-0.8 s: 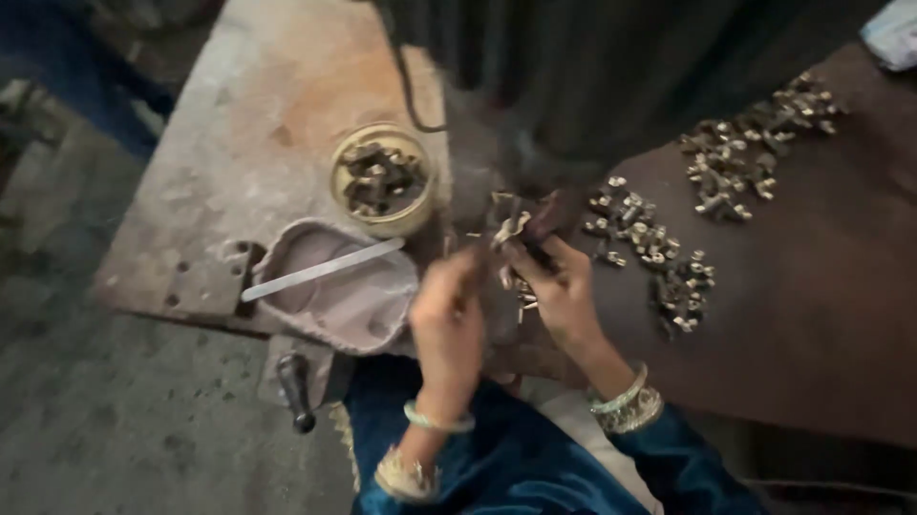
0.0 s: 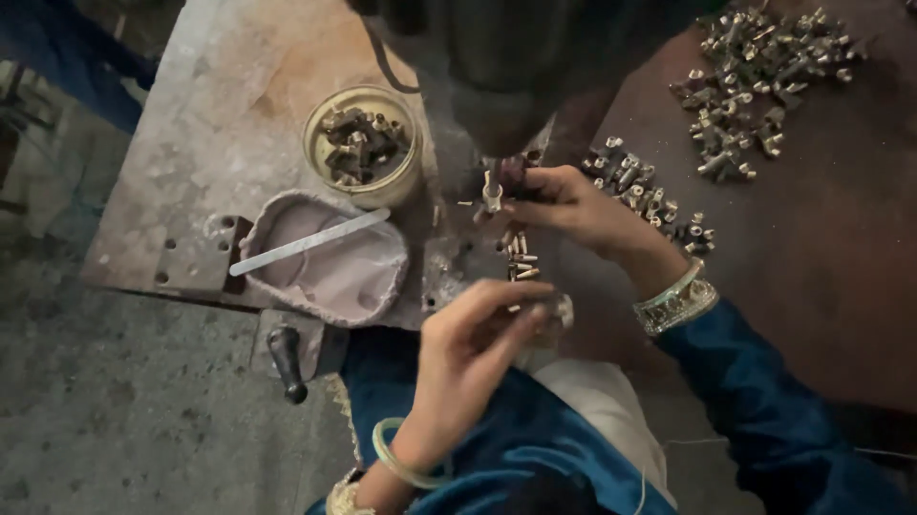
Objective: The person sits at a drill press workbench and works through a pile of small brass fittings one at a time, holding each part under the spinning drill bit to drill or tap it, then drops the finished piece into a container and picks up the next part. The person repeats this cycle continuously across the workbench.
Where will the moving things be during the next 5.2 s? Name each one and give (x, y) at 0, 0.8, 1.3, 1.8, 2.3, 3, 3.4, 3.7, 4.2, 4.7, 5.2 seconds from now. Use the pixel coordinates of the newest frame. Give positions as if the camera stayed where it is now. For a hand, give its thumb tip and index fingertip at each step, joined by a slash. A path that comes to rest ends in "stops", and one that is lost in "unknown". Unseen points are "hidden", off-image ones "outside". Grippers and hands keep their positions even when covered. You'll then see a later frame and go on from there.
dark gripping pliers: (521, 192) (525, 201) (525, 201) (525, 205) (520, 228) (512, 228) (515, 227) (513, 228) (517, 225) (516, 224) (530, 251)
small brass fitting: (491, 192) (492, 197) (494, 198) (493, 199) (498, 211) (491, 211) (490, 207) (490, 209) (494, 206) (493, 204) (505, 243)
small brass fitting: (553, 310) (536, 325) (485, 297) (477, 294) stops
small brass pin: hidden hidden hidden (529, 274) (497, 292) (447, 320) (461, 321) (433, 311) (447, 281) (461, 313) hidden
left hand: (537, 320)/(548, 291) (515, 323)/(532, 313) (475, 324)/(474, 273) (549, 323)/(556, 310) (382, 282)/(382, 269) (439, 340)/(433, 326) (463, 340)/(456, 326) (448, 313)/(433, 295) (451, 294)/(442, 271) (444, 314)/(434, 284) (438, 285)/(448, 251)
right hand: (506, 208)/(484, 197) (506, 217)/(486, 200) (507, 217)/(486, 203) (507, 216)/(491, 200) (504, 226)/(494, 214) (498, 227)/(491, 220) (496, 225)/(488, 208) (497, 227)/(485, 213) (497, 220)/(487, 203) (500, 220)/(488, 206) (517, 257)/(510, 240)

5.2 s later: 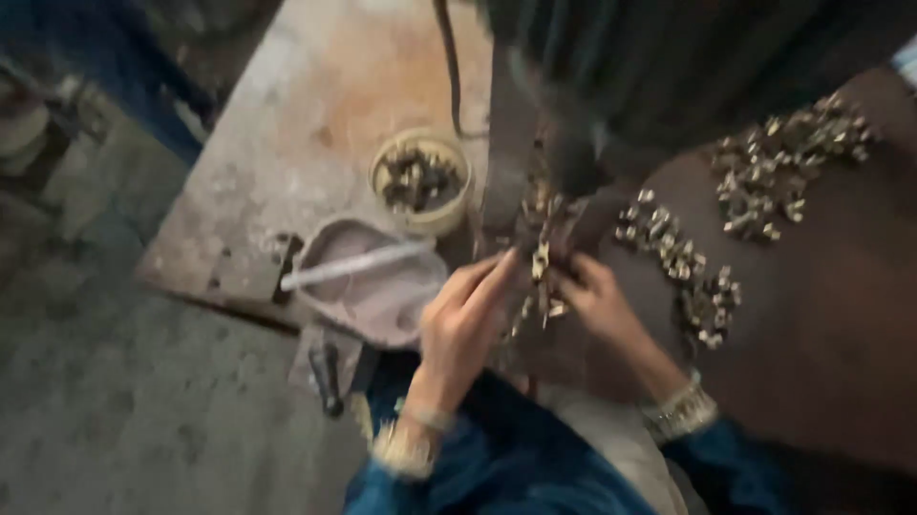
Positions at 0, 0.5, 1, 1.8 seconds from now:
dark gripping pliers: (565, 270) (555, 257) (538, 303) (562, 243)
small brass fitting: (540, 260) (540, 243) (472, 242) hidden
small brass fitting: (524, 308) (512, 308) (500, 308) (543, 218)
left hand: (496, 287)/(514, 254) (519, 276)/(536, 239) (463, 256)/(455, 227) (520, 237)/(497, 207)
right hand: (552, 275)/(545, 258) (539, 259)/(531, 247) (547, 329)/(539, 308) (542, 239)/(536, 228)

